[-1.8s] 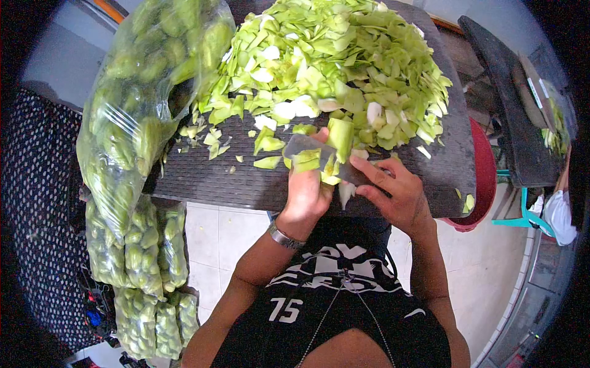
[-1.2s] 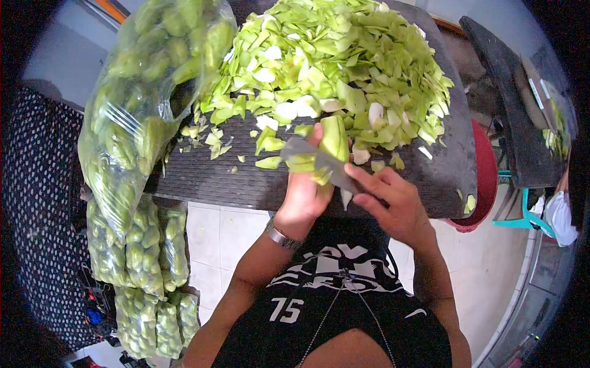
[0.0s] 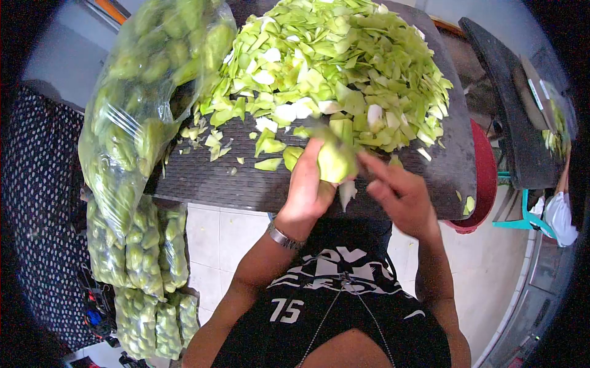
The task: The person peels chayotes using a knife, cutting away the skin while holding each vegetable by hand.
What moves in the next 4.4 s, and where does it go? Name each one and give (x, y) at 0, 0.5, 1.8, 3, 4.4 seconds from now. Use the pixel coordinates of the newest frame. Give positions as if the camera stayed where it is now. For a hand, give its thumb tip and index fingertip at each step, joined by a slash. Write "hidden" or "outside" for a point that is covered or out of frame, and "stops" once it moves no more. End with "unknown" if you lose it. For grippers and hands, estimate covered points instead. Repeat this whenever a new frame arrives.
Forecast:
pale green chayote: (336, 155) (338, 149) (329, 145) (332, 146) (338, 145)
kitchen knife with black handle: (350, 154) (331, 176) (331, 173) (332, 167) (332, 174)
left hand: (319, 128)/(340, 129) (318, 136)/(332, 130) (302, 127)/(328, 129) (307, 126)/(333, 131) (319, 131)/(343, 135)
right hand: (373, 182)/(369, 152) (359, 202)/(354, 167) (354, 206)/(350, 167) (358, 202)/(354, 165) (357, 206)/(354, 173)

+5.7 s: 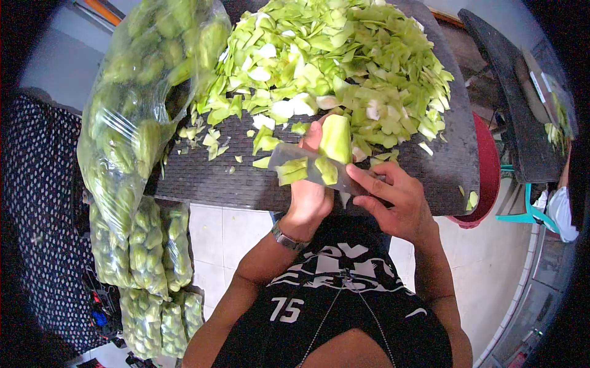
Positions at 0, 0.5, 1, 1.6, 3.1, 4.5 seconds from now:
pale green chayote: (336, 141) (335, 152) (335, 163) (335, 144) (338, 163) (322, 147)
kitchen knife with black handle: (329, 173) (376, 135) (390, 128) (328, 178) (390, 133) (392, 136)
left hand: (313, 127)/(337, 123) (315, 128)/(340, 130) (311, 132)/(344, 134) (312, 130)/(343, 133) (325, 132)/(349, 136) (306, 125)/(327, 127)
right hand: (358, 203)/(351, 168) (386, 171)/(385, 139) (401, 154)/(400, 128) (353, 209)/(346, 176) (401, 155)/(401, 128) (399, 165)/(399, 137)

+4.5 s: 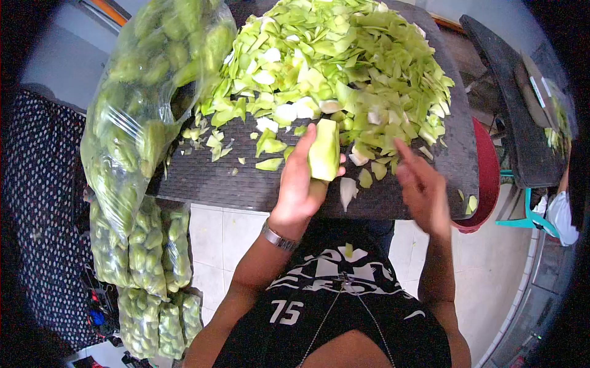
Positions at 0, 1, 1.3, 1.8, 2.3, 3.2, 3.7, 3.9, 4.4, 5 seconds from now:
pale green chayote: (324, 150) (341, 148) (340, 150) (326, 156) (336, 146) (335, 149) (339, 155) (343, 145) (338, 165) (333, 145)
kitchen knife with black handle: (393, 140) (335, 162) (332, 167) (394, 145) (330, 167) (389, 150) (363, 143) (337, 170) (351, 152) (381, 147)
left hand: (309, 128)/(330, 130) (314, 144)/(325, 131) (307, 143)/(324, 133) (309, 127)/(336, 132) (314, 132)/(337, 134) (323, 125)/(340, 128) (323, 133)/(345, 132) (320, 137)/(338, 131) (316, 139)/(337, 136) (315, 121)/(339, 124)
right hand: (400, 168)/(400, 141) (362, 199)/(358, 169) (364, 201)/(358, 171) (402, 153)/(391, 142) (356, 206)/(350, 172) (396, 164)/(387, 156) (379, 179)/(380, 148) (366, 200)/(361, 168) (374, 186)/(371, 155) (392, 174)/(383, 157)

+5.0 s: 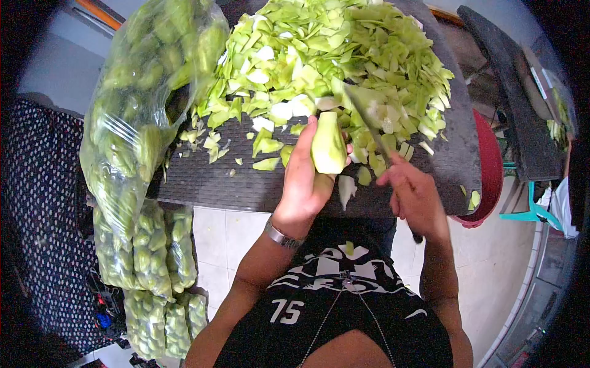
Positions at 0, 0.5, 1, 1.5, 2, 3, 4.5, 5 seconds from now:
pale green chayote: (328, 144) (336, 142) (339, 145) (331, 148) (337, 143) (334, 155) (333, 153) (344, 150)
kitchen knife with black handle: (378, 144) (332, 168) (331, 174) (393, 146) (333, 174) (382, 140) (396, 142) (340, 169)
left hand: (309, 119)/(335, 121) (309, 134)/(333, 129) (322, 133)/(345, 136) (313, 121)/(340, 124) (332, 171)/(329, 123) (318, 129)/(346, 135) (317, 132)/(342, 138) (315, 136)/(338, 141)
right hand: (390, 171)/(381, 154) (359, 203)/(352, 170) (362, 204)/(351, 175) (402, 163)/(394, 154) (363, 203)/(354, 173) (396, 165)/(394, 140) (404, 164)/(395, 158) (376, 194)/(365, 163)

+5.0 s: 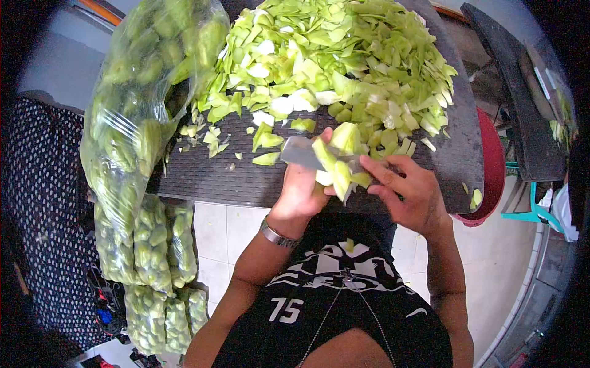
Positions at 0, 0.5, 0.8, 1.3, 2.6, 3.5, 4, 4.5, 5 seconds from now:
pale green chayote: (345, 145) (329, 152) (323, 151) (319, 160) (283, 155) (287, 160) (286, 162) (300, 155) (311, 145)
kitchen knife with black handle: (339, 164) (417, 143) (389, 143) (387, 155) (402, 152) (399, 154) (395, 150) (395, 148) (406, 137)
left hand: (315, 130)/(339, 136) (315, 126)/(339, 133) (309, 122)/(334, 133) (314, 132)/(332, 140) (288, 139)/(296, 124) (280, 143)/(300, 136) (278, 149)/(302, 138) (285, 128)/(308, 125) (297, 118)/(320, 120)
right hand: (377, 190)/(366, 158) (429, 144)/(410, 147) (396, 164)/(404, 133) (389, 166)/(375, 161) (408, 173)/(422, 137) (350, 254)/(349, 244) (398, 177)/(421, 146) (405, 171)/(424, 144) (405, 164)/(414, 144)

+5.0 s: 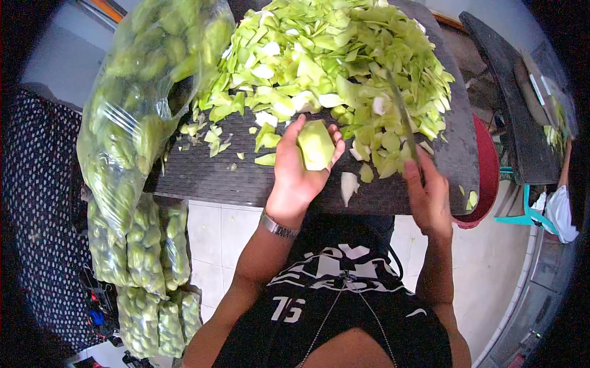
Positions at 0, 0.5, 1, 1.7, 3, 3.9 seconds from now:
pale green chayote: (315, 145) (332, 142) (334, 144) (335, 145) (346, 157) (338, 143)
kitchen knife with black handle: (408, 140) (334, 175) (332, 180) (331, 183) (325, 172) (318, 148)
left hand: (303, 119)/(325, 121) (313, 114)/(339, 116) (317, 119)/(339, 118) (320, 117)/(341, 117) (366, 187)/(352, 119) (362, 162)/(343, 124)
right hand: (406, 166)/(415, 147) (352, 203)/(358, 148) (348, 205)/(359, 140) (346, 205)/(357, 137) (358, 193)/(372, 152) (360, 188)/(369, 147)

